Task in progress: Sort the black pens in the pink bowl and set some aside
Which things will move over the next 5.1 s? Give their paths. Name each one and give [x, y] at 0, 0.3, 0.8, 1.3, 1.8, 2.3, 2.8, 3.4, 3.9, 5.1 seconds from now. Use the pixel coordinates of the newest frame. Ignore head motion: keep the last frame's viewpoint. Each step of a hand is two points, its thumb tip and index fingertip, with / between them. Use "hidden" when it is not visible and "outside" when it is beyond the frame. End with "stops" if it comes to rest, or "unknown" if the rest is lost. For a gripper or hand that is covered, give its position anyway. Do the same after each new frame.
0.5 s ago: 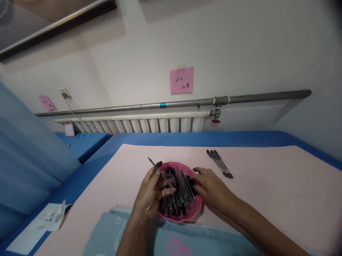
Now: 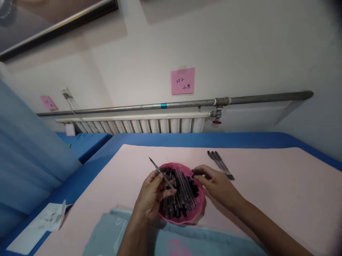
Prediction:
black gel pen: [162, 174] [163, 173] [167, 175] [168, 175] [168, 175] [168, 175] [168, 175] [152, 172] [154, 175] [179, 179]
left hand: [166, 172]/[165, 172] [167, 173]/[165, 170] [174, 175]/[171, 172] [174, 175]/[172, 174] [173, 174]/[172, 174] [174, 175]/[173, 174] [175, 177]/[175, 175] [156, 171]/[158, 168] [156, 168]/[159, 175] [182, 180]/[181, 190]
right hand: [196, 176]/[192, 176] [190, 187]/[183, 183] [187, 190]/[182, 187] [185, 189]/[182, 185] [186, 189]/[180, 181] [185, 190]/[179, 186] [186, 193]/[181, 190] [195, 176]/[192, 179] [184, 184]/[176, 180] [187, 165]/[189, 158]

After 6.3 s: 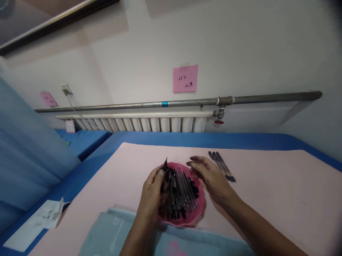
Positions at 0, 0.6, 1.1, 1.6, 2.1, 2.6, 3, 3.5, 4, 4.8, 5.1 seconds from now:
black gel pen: [163, 176] [156, 177] [154, 178] [156, 178] [155, 178] [155, 178] [154, 179] [152, 179] [149, 178] [144, 178] [144, 176]
left hand: [166, 171]/[167, 171] [158, 168]/[158, 176] [158, 168]/[157, 173] [161, 170]/[158, 172] [159, 170]/[158, 173] [159, 170]/[157, 174] [159, 171]/[157, 175] [157, 170]/[154, 173] [153, 168]/[152, 172] [147, 167]/[147, 171] [147, 167]/[147, 171]
right hand: [191, 164]/[189, 160] [196, 170]/[192, 172] [194, 176]/[189, 178] [187, 181]/[182, 184] [188, 182]/[183, 185] [190, 181]/[183, 184] [185, 199]/[174, 205] [178, 200]/[162, 196] [177, 200]/[167, 199] [169, 182]/[164, 185] [164, 179]/[162, 184]

